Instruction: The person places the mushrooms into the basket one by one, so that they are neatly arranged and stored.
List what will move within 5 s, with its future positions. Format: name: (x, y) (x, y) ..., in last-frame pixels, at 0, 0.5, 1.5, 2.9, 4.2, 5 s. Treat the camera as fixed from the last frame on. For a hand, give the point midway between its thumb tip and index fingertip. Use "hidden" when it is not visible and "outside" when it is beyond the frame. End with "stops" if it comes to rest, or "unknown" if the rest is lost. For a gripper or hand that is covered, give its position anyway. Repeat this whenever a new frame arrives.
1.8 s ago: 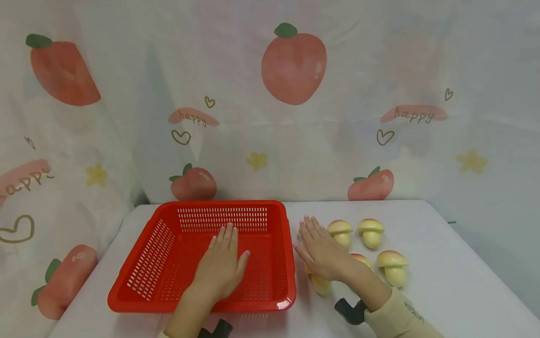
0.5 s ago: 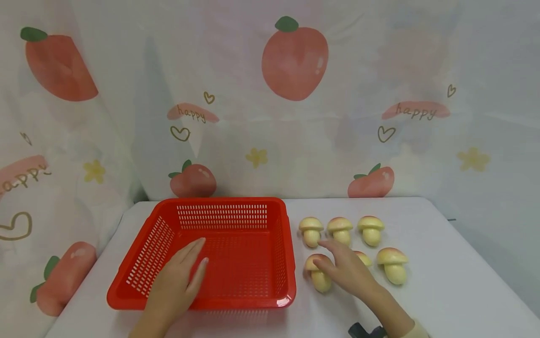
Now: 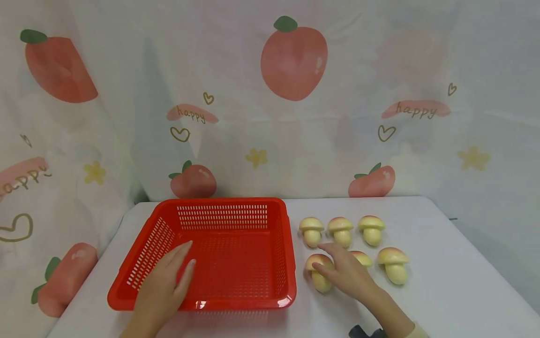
cream toy mushroom with reddish cap: (319, 272) (319, 272) (319, 273) (318, 271) (324, 242) (308, 215)
left hand: (205, 252) (189, 254) (143, 262) (133, 277) stops
right hand: (324, 254) (324, 257) (323, 261) (320, 261) (327, 230) (311, 204)

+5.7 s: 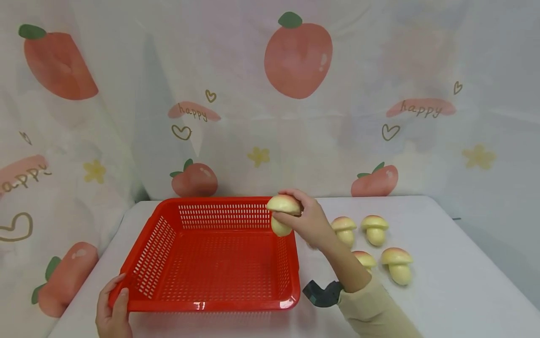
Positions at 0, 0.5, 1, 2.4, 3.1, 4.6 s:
cream toy mushroom with reddish cap: (283, 214) (271, 214) (260, 213) (220, 218) (200, 223) (188, 232)
right hand: (286, 204) (273, 203) (264, 203) (224, 209) (206, 214) (194, 222)

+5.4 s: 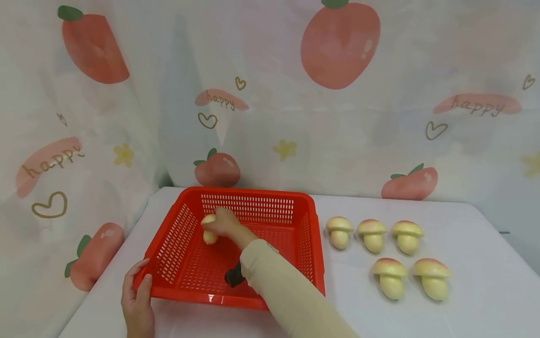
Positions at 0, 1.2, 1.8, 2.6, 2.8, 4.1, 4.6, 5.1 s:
right hand: (218, 220) (222, 223) (241, 221) (268, 208) (278, 207) (344, 222) (370, 230) (387, 241)

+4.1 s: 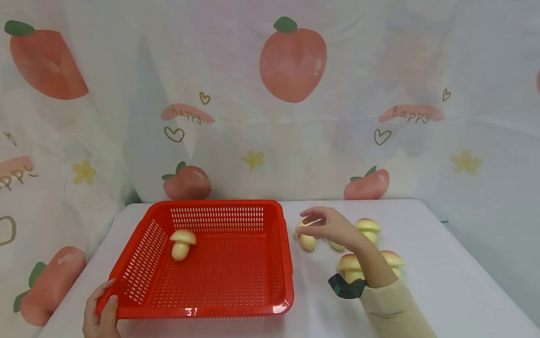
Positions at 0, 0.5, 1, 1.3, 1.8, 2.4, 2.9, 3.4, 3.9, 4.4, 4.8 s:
cream toy mushroom with reddish cap: (352, 269) (352, 269) (352, 269) (352, 269) (352, 269) (353, 272) (352, 272) (352, 272) (353, 270) (348, 247) (344, 244)
right hand: (309, 222) (331, 228) (347, 236) (355, 242) (356, 252) (353, 263) (350, 263) (350, 265) (351, 260) (347, 236) (343, 229)

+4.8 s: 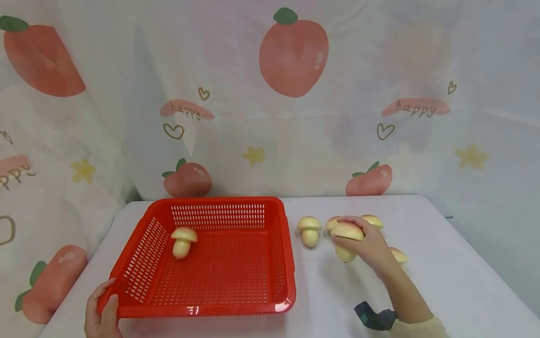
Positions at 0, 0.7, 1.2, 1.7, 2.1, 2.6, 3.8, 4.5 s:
cream toy mushroom with reddish cap: (347, 241) (333, 239) (323, 231) (304, 220) (288, 216) (269, 215) (236, 214) (217, 217)
right hand: (346, 226) (332, 224) (320, 218) (302, 209) (285, 205) (266, 205) (233, 206) (215, 211)

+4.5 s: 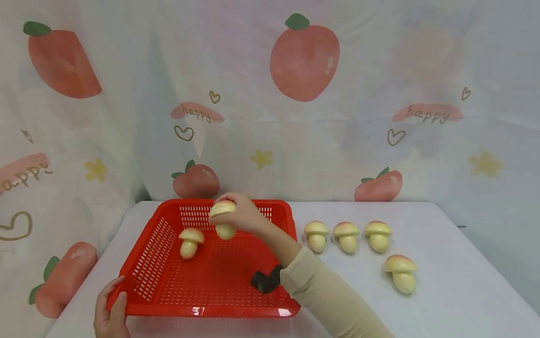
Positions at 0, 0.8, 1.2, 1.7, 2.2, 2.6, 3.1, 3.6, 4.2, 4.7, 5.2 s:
cream toy mushroom with reddish cap: (224, 219) (213, 228) (216, 232) (219, 236) (220, 239) (221, 240) (222, 244) stops
right hand: (222, 213) (214, 221) (217, 226) (221, 231) (223, 233) (225, 234) (226, 239) (225, 239) (229, 228) (242, 219) (260, 220)

